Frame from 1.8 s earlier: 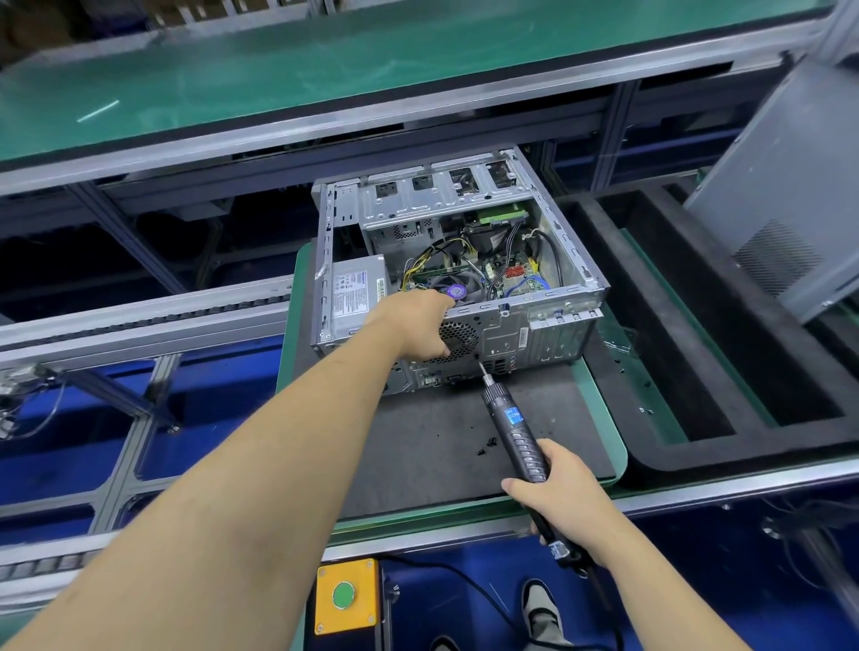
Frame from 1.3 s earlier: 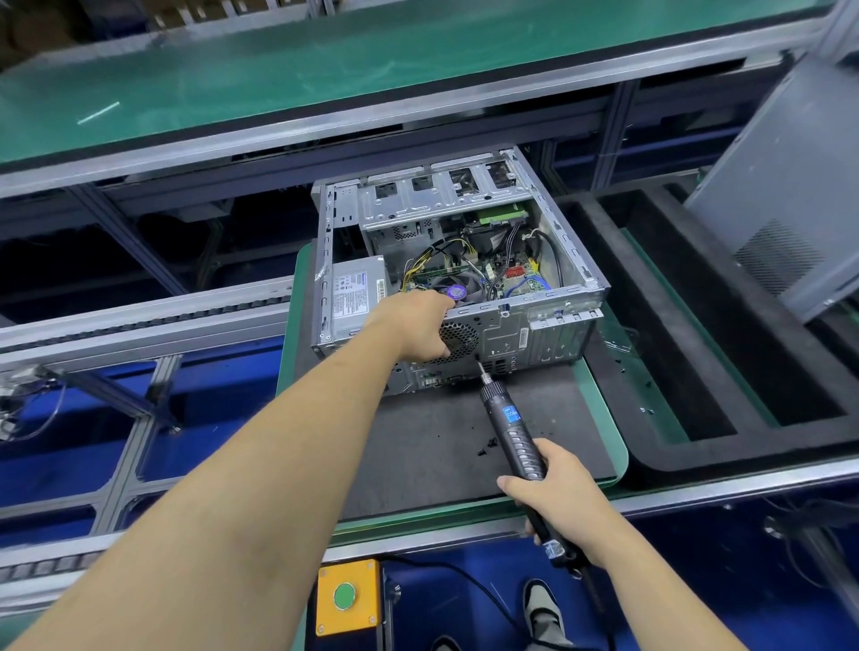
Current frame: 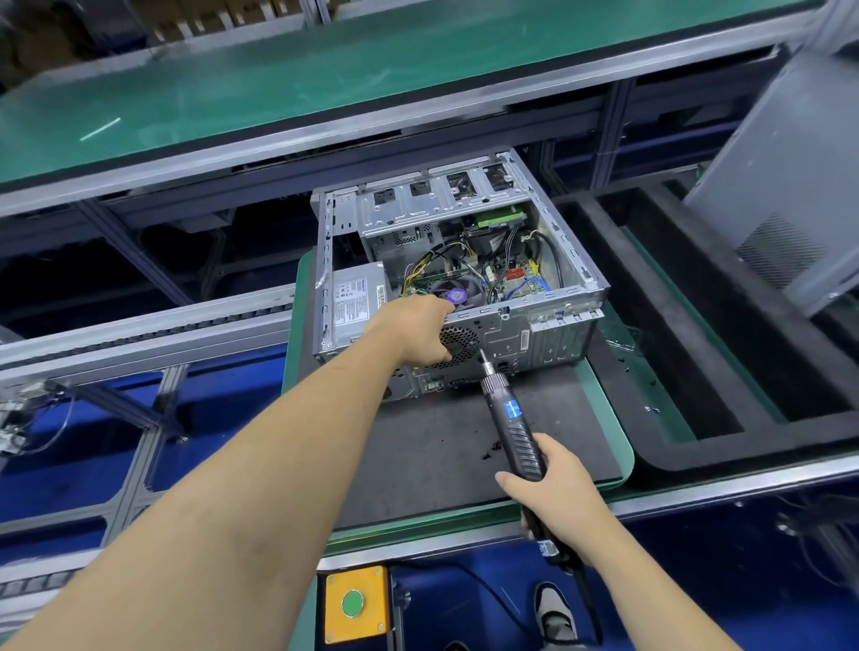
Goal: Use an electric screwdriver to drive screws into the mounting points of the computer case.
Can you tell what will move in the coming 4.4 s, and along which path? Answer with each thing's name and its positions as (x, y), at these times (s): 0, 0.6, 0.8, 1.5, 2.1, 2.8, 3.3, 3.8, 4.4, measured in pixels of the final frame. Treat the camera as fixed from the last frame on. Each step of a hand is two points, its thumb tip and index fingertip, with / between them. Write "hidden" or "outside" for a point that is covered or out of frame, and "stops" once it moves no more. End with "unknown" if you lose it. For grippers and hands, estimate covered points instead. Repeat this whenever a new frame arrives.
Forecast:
black electric screwdriver: (521, 450) (529, 457) (526, 456) (524, 450) (533, 456) (545, 454) (551, 452) stops
left hand: (447, 354)/(440, 317) (448, 354)/(441, 317) (448, 354)/(441, 316) (447, 353)/(440, 317) (443, 352)/(447, 330) (484, 364)/(487, 369) (478, 370)/(485, 374) (488, 366)/(491, 367) (480, 364)/(492, 367)
right hand: (498, 478)/(510, 460) (507, 489)/(518, 468) (503, 490)/(514, 470) (509, 481)/(522, 464) (511, 490)/(523, 468) (520, 485)/(535, 466) (525, 481)/(539, 460) stops

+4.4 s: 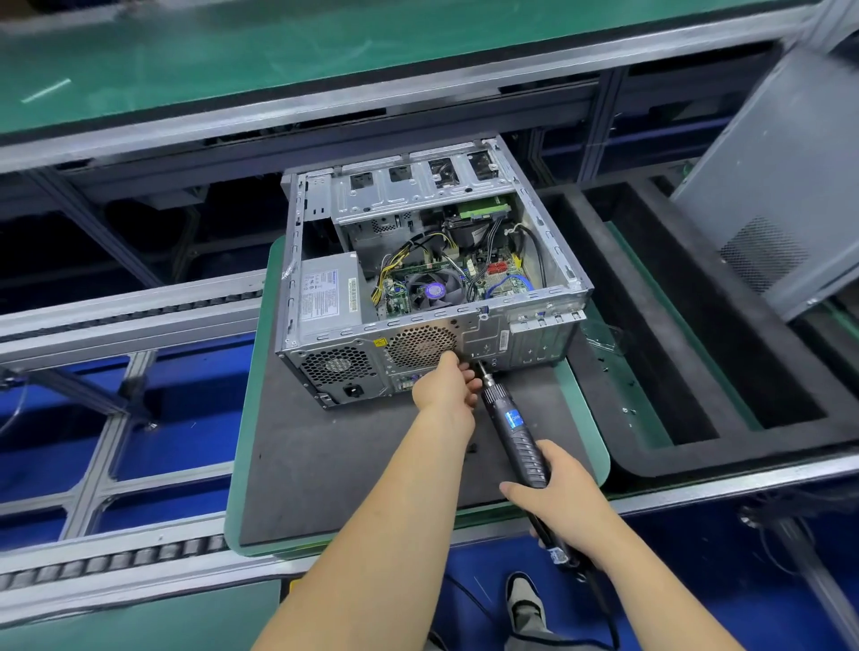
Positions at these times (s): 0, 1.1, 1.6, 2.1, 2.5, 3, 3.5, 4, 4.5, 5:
black electric screwdriver: (525, 454) (487, 477) (473, 484) (484, 483) (488, 473) (507, 467) (512, 471) (508, 478) (513, 485) (515, 491)
left hand: (457, 362)/(469, 367) (456, 391)/(462, 399) (445, 400)/(465, 398) (457, 389)/(475, 388) (457, 392)/(476, 387) (460, 399)/(466, 393) (431, 398)/(437, 391) (430, 400)/(430, 392) (427, 395)/(428, 392) (438, 393)/(441, 394)
right hand: (500, 489)/(516, 468) (501, 538)/(481, 457) (489, 556)/(472, 467) (505, 545)/(489, 457) (526, 541)/(492, 452) (494, 507)/(495, 494) (516, 511)/(518, 506) (516, 516)/(520, 509) (523, 514)/(526, 508) (501, 506)/(501, 500)

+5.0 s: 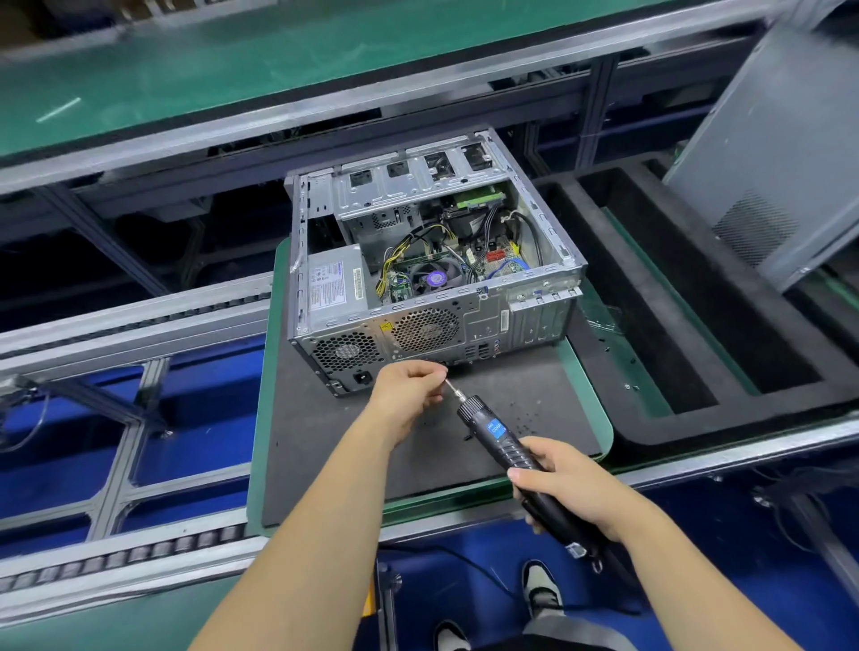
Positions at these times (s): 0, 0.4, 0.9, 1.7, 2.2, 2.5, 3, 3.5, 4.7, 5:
black electric screwdriver: (521, 463) (529, 449) (518, 448) (518, 442) (507, 439) (496, 441) (496, 441) (495, 436) (550, 440) (550, 440)
small black screw: (444, 378) (470, 358) (460, 357) (467, 349) (463, 346) (461, 347) (460, 345) (461, 345) hidden hidden
left hand: (444, 376)/(447, 376) (463, 312)/(455, 288) (440, 330)/(441, 288) (440, 335)/(447, 276) (439, 335)/(446, 275) (439, 335)/(446, 276) (440, 334)/(447, 279) (440, 336)/(447, 279) (475, 415)/(473, 415) (486, 425)/(477, 419)
right hand: (508, 477)/(508, 473) (509, 463)/(516, 459) (493, 465)/(502, 452) (486, 467)/(500, 445) (469, 477)/(489, 448) (462, 474)/(483, 448) (473, 473)/(483, 451) (472, 464)/(482, 442) (525, 457)/(534, 443) (529, 459)/(535, 442)

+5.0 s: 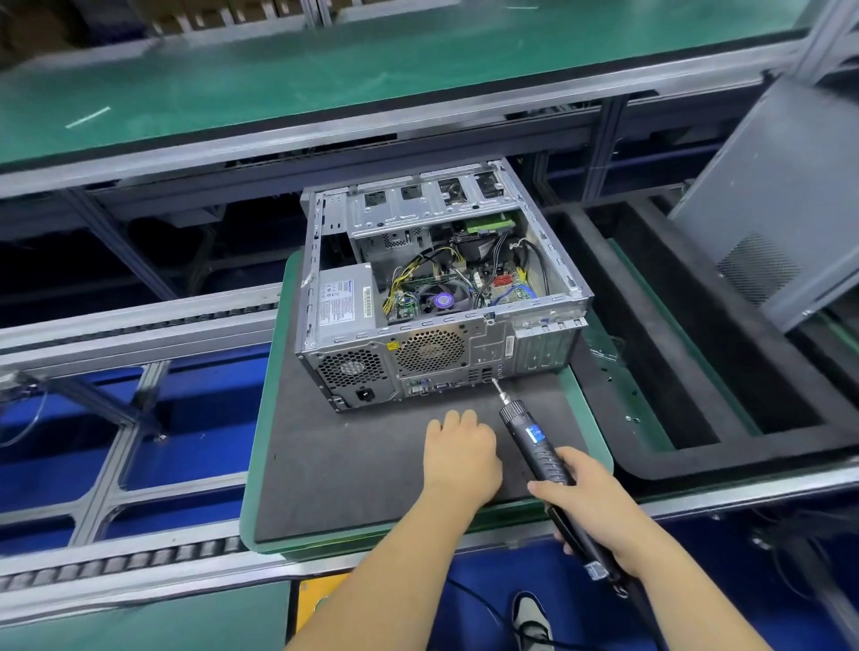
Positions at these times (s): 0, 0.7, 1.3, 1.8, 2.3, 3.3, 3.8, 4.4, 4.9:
black electric screwdriver: (550, 468) (490, 475) (470, 475) (458, 478) (450, 465) (426, 462) (424, 457) (466, 482) (542, 483)
small black screw: hidden (415, 389) (401, 381) (402, 380) (397, 351) (385, 347) (387, 344) hidden hidden
left hand: (486, 450)/(476, 443) (411, 391)/(416, 393) (405, 386)/(409, 388) (405, 381)/(411, 384) (404, 355)/(411, 359) (384, 362)/(395, 304) (390, 356)/(394, 321) (389, 352)/(396, 311) (472, 440)/(470, 438)
right hand: (528, 487)/(535, 470) (470, 492)/(472, 474) (449, 493)/(450, 470) (434, 495)/(438, 479) (426, 477)/(428, 462) (372, 501)/(401, 454) (385, 486)/(402, 454) (440, 489)/(450, 485) (518, 490)/(527, 484)

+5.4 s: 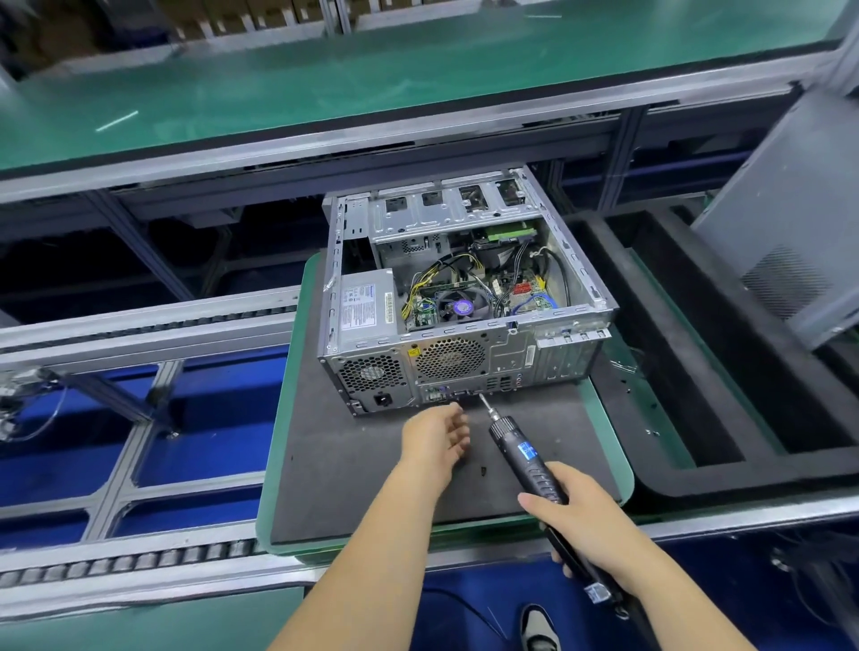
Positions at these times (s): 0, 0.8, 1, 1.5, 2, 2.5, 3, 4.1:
black electric screwdriver: (546, 491) (492, 483) (485, 487) (474, 484) (472, 482) (460, 484) (459, 481) (577, 500)
small black screw: (456, 405) (422, 393) (419, 395) (423, 389) (429, 387) (420, 383) (422, 384) hidden
left hand: (460, 412)/(465, 416) (428, 401)/(436, 398) (423, 400)/(433, 400) (427, 392)/(437, 395) (435, 391)/(443, 391) (411, 391)/(412, 386) (411, 370)/(408, 342) (491, 474)/(477, 451)
right hand: (519, 498)/(524, 485) (466, 497)/(477, 487) (460, 500)/(469, 487) (447, 493)/(459, 475) (435, 507)/(458, 471) (417, 521)/(443, 467) (429, 515)/(439, 474) (551, 510)/(557, 497)

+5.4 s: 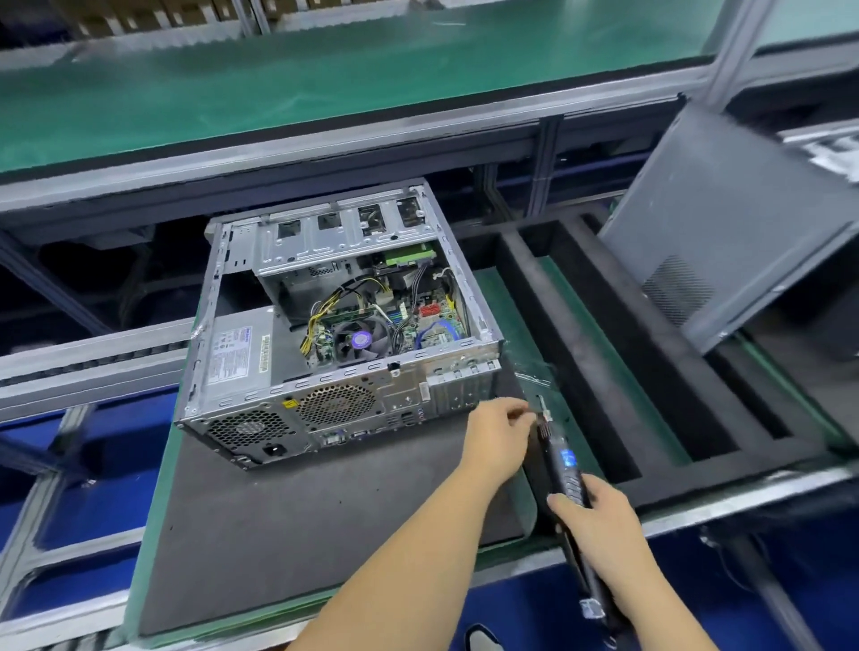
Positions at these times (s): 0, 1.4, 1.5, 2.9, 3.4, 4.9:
black electric screwdriver: (573, 497) (458, 493) (459, 496) (404, 497) stops
left hand: (525, 414)/(529, 411) (484, 414)/(472, 430) (479, 415)/(471, 430) (557, 445)/(556, 447) (548, 427)/(562, 425) (478, 430)/(496, 422)
right hand: (550, 504)/(559, 509) (436, 498)/(445, 503) (443, 501)/(448, 507) (573, 445)/(562, 447) (560, 441)/(551, 450) (494, 433)/(479, 424)

